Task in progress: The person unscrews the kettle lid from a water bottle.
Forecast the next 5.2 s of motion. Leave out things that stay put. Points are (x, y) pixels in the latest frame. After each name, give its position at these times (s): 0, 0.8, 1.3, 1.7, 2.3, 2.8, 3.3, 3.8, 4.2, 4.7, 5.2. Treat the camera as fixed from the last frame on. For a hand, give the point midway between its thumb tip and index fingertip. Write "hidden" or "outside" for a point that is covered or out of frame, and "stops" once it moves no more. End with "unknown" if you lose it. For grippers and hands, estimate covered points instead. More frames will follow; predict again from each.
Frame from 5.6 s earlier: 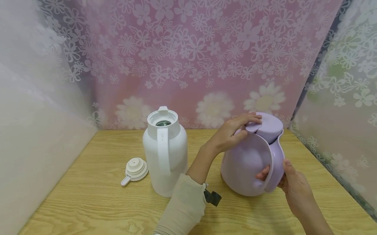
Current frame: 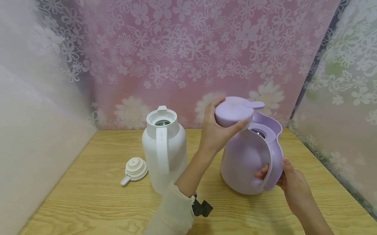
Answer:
purple kettle lid: (234, 112) (215, 136) (214, 151) (214, 164) (212, 170) (211, 176) (211, 177) (210, 177) (210, 176) (212, 176) (214, 179)
left hand: (239, 110) (217, 133) (218, 150) (217, 161) (214, 168) (215, 174) (216, 174) (217, 175) (218, 173) (222, 174) (224, 179)

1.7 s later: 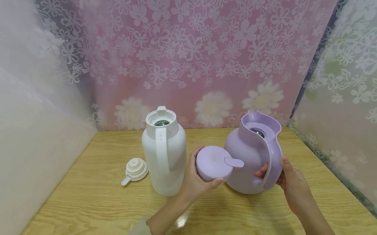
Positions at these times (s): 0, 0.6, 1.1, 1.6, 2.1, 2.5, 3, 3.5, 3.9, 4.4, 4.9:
purple kettle lid: (214, 163) (211, 169) (211, 175) (211, 176) (210, 176) (210, 176) (211, 176) (214, 178) stops
left hand: (217, 161) (214, 167) (215, 173) (216, 174) (217, 174) (218, 173) (222, 174) (223, 179) (223, 181) stops

